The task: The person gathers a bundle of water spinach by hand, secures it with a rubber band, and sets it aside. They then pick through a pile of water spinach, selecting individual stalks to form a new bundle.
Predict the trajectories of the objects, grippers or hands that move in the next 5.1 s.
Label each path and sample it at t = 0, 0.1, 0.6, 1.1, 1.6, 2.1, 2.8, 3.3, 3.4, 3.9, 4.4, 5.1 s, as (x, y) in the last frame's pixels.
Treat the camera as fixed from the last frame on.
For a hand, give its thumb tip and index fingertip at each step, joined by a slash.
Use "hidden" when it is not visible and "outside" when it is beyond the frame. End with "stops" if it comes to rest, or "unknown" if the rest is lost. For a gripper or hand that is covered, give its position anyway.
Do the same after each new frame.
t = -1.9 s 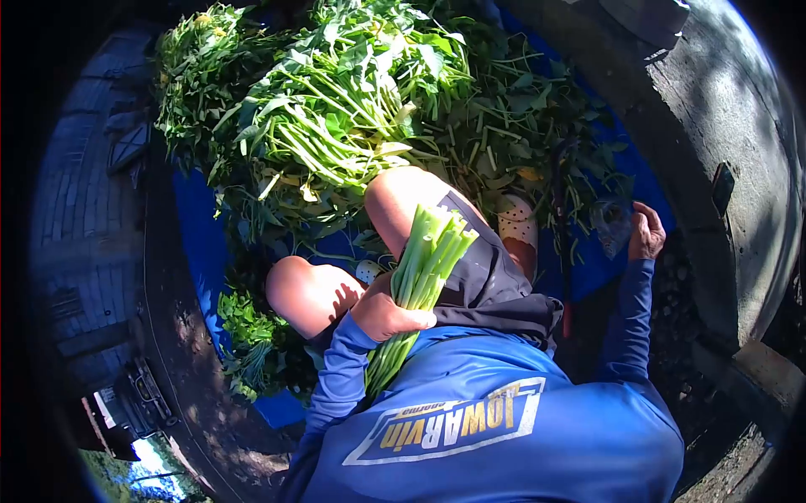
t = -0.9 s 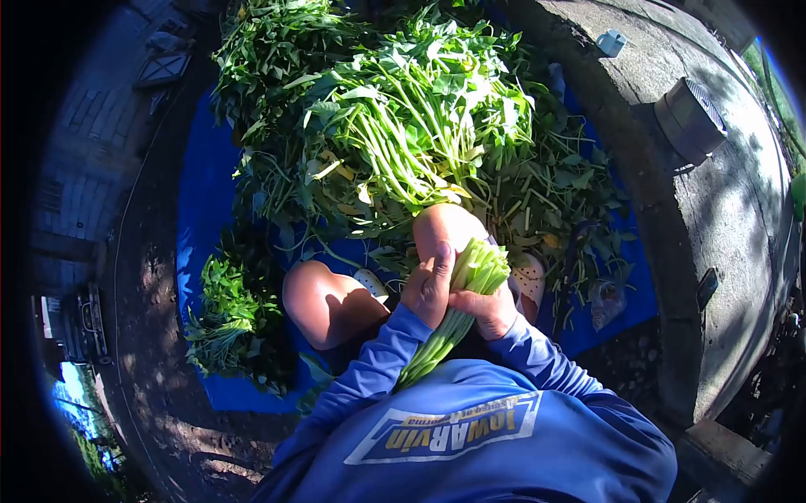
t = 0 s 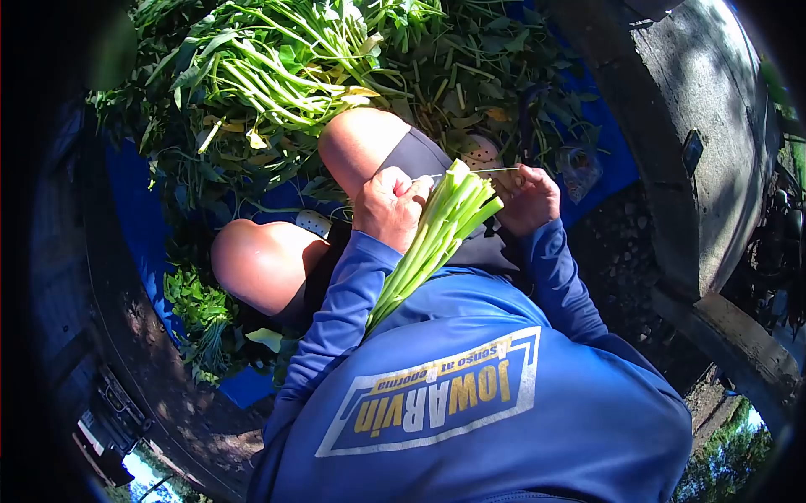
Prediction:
thick bundle of trimmed water spinach: (413, 267) (415, 264) (454, 192) (404, 275) (392, 261) (393, 259) (351, 281) (326, 259) (304, 281) (197, 381) (185, 326) (211, 321)
thin green rubber band: (476, 171) (459, 159) (348, 262) (411, 229) hidden hidden (306, 274) (249, 322) (224, 353) hidden hidden hidden
left hand: (425, 178)/(406, 203) (433, 171)/(411, 199) (428, 261)/(417, 247) (365, 191)/(387, 245) (411, 280)/(396, 237) (410, 278)/(400, 236) (317, 327)/(349, 254) (311, 345)/(270, 290) (272, 389)/(227, 325) (156, 460)/(155, 454) (160, 379)/(172, 380) (249, 313)/(255, 308)
right hand: (532, 166)/(515, 172) (530, 170)/(493, 152) (386, 309)/(347, 290) (503, 133)/(463, 187) (485, 158)/(462, 114) (447, 205)/(438, 180) (291, 229)/(267, 204) (205, 371)/(172, 235) (233, 402)/(186, 281) (401, 84)/(401, 81) (433, 104)/(435, 102) (432, 78)/(432, 63)

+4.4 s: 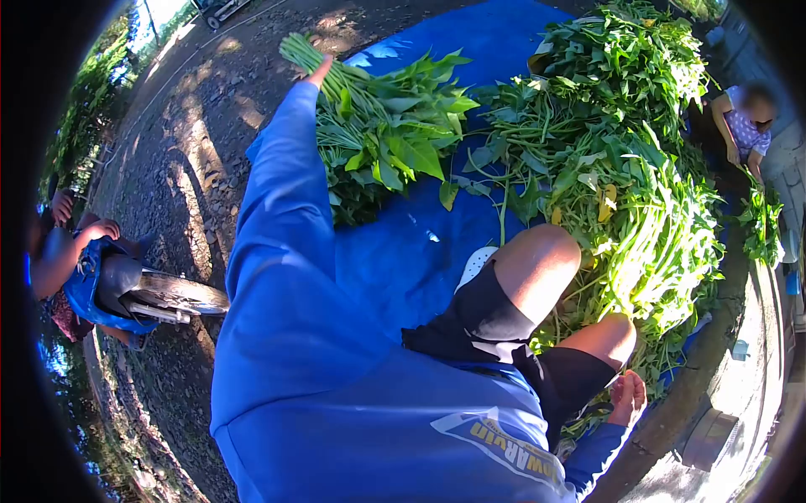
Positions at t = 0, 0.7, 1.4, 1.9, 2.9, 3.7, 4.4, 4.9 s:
thick bundle of trimmed water spinach: (375, 108) (376, 138) stops
loose bunch of leafy water spinach stalks: hidden hidden hidden (692, 191) (690, 224) (650, 176) (674, 216) (678, 209)
left hand: (343, 74)/(330, 88) (436, 219)/(433, 221) (682, 197)/(675, 190) (674, 190)/(666, 189) (704, 218)/(697, 222) (671, 144)/(670, 151) (698, 195)/(694, 199) (697, 187)/(696, 201)
right hand: (632, 375)/(631, 373) (643, 368)/(649, 363) (670, 264)/(668, 262) (702, 222)/(699, 225) (715, 294)/(717, 285) (691, 310)/(689, 311) (639, 303)/(634, 303) (670, 264)/(676, 246)

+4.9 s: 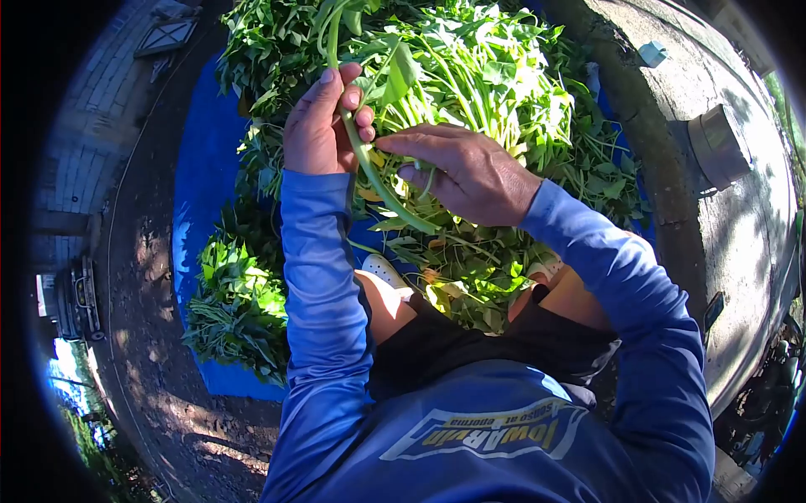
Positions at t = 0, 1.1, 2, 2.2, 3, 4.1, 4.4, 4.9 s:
loose bunch of leafy water spinach stalks: (346, 116) (311, 131) (322, 141) (339, 148) (392, 136) (413, 154) (417, 157) (404, 155)
left hand: (325, 72)/(356, 71) (284, 104)/(303, 102) (311, 114)/(331, 120) (332, 115)/(352, 126) (426, 133)/(401, 135) (416, 165)/(420, 171) (415, 156)/(431, 166) (406, 143)/(419, 157)
right hand: (407, 172)/(390, 146) (495, 138)/(495, 126) (513, 52)/(509, 53) (509, 50)/(511, 55) (497, 149)/(489, 136) (456, 121)/(469, 108) (429, 155)/(424, 155) (455, 113)/(446, 108)

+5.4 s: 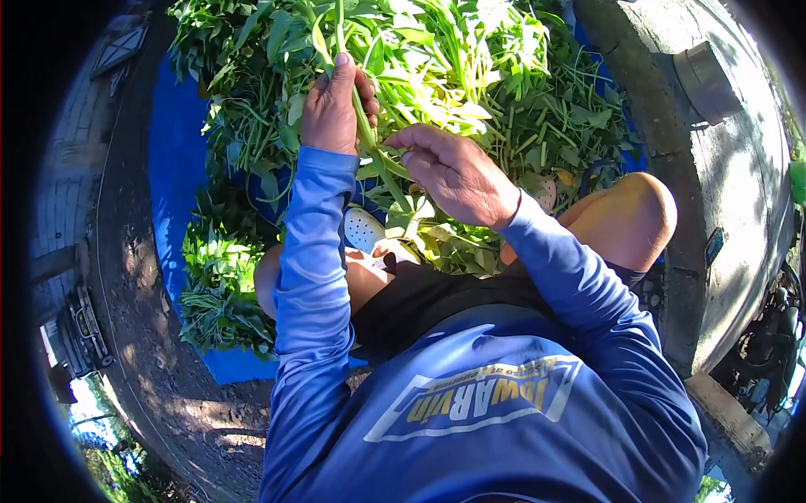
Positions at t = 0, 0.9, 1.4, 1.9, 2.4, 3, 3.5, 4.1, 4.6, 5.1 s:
loose bunch of leafy water spinach stalks: (353, 91) (300, 70) (281, 82) (319, 85) (365, 103) (313, 90) (283, 85) (263, 86) (302, 75) (285, 88)
left hand: (343, 56)/(362, 79) (280, 38)/(307, 67) (269, 55)/(299, 85) (327, 69)/(346, 89) (353, 88)/(388, 105) (300, 60)/(323, 85) (265, 73)/(301, 88) (230, 58)/(257, 76) (292, 41)/(311, 73) (287, 60)/(306, 87)
right hand: (410, 161)/(398, 150) (462, 90)/(472, 90) (488, 45)/(483, 36) (433, 87)/(432, 54) (397, 153)/(399, 121) (435, 195)/(424, 195) (421, 186)/(414, 206) (525, 162)/(533, 166) (472, 78)/(477, 80) (507, 28)/(494, 19)

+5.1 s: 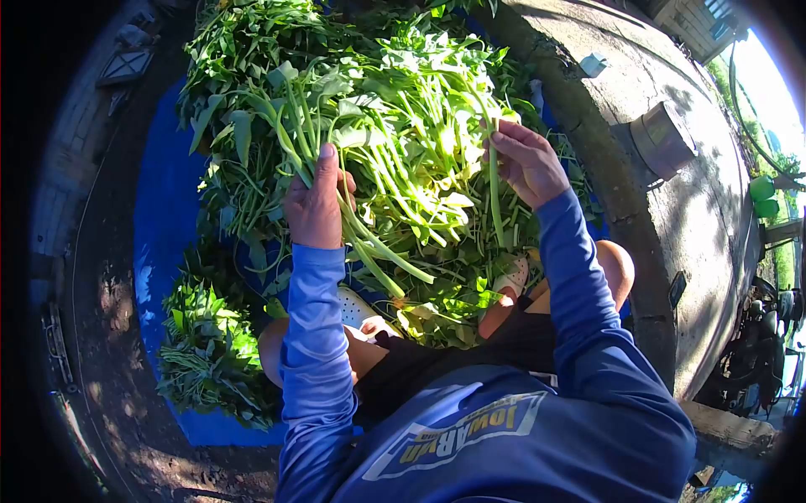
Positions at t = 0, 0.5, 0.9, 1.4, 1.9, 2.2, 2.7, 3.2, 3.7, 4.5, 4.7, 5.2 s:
loose bunch of leafy water spinach stalks: (321, 176) (388, 199) (353, 192) (342, 188) (339, 179) (342, 177) (371, 190) (320, 195) (337, 186) (371, 203) (335, 194) (315, 184)
left hand: (327, 150)/(338, 178) (397, 188)/(409, 198) (378, 174)/(377, 190) (377, 177)/(367, 198) (377, 181)/(367, 201) (377, 173)/(369, 193) (405, 198)/(399, 200) (345, 178)/(344, 189) (369, 175)/(360, 179) (390, 188)/(392, 193) (346, 174)/(352, 190) (314, 156)/(327, 175)
right hand: (499, 136)/(487, 125) (418, 228)/(416, 225) (461, 164)/(461, 161) (452, 139)/(453, 130) (462, 99)/(457, 100) (465, 102)/(473, 107) (409, 136)/(407, 142) (458, 146)/(459, 147) (479, 125)/(477, 116) (406, 219)/(396, 211) (473, 196)/(462, 187) (444, 278)/(434, 265)

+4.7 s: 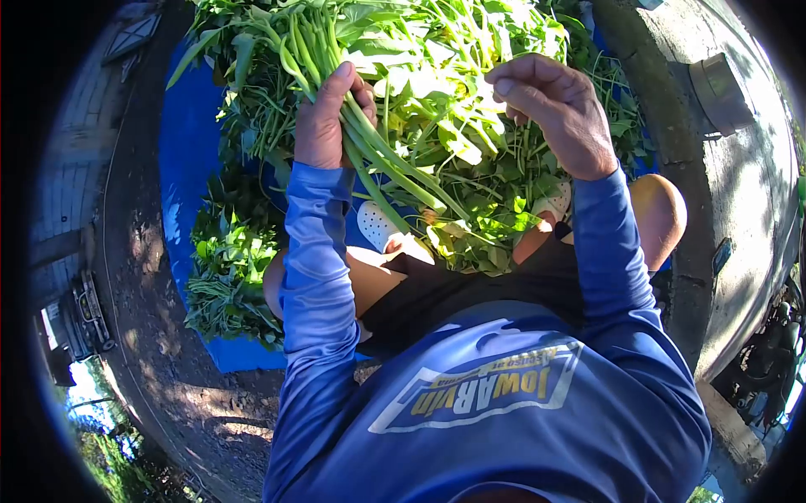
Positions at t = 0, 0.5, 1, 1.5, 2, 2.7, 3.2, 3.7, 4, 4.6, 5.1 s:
loose bunch of leafy water spinach stalks: (334, 91) (307, 82) (286, 94) (256, 89) (278, 83) (377, 99) (343, 84) (344, 73) (375, 81) (449, 106) (399, 49)
left hand: (345, 67)/(356, 85) (304, 52)/(323, 70) (274, 64)/(296, 81) (267, 60)/(281, 73) (305, 61)/(314, 70) (396, 98)/(405, 95) (375, 71)/(374, 70) (382, 72)/(372, 58) (412, 83)/(409, 72) (460, 161)/(464, 141) (424, 96)/(371, 49)
right hand: (504, 89)/(491, 80) (469, 189)/(457, 172) (427, 200)/(418, 190) (456, 37)/(461, 33) (484, 38)/(479, 24) (415, 122)/(412, 108) (474, 30)/(476, 27) (500, 10)/(507, 2) (460, 38)/(459, 34) (464, 81)/(410, 70) (415, 30)/(389, 21)

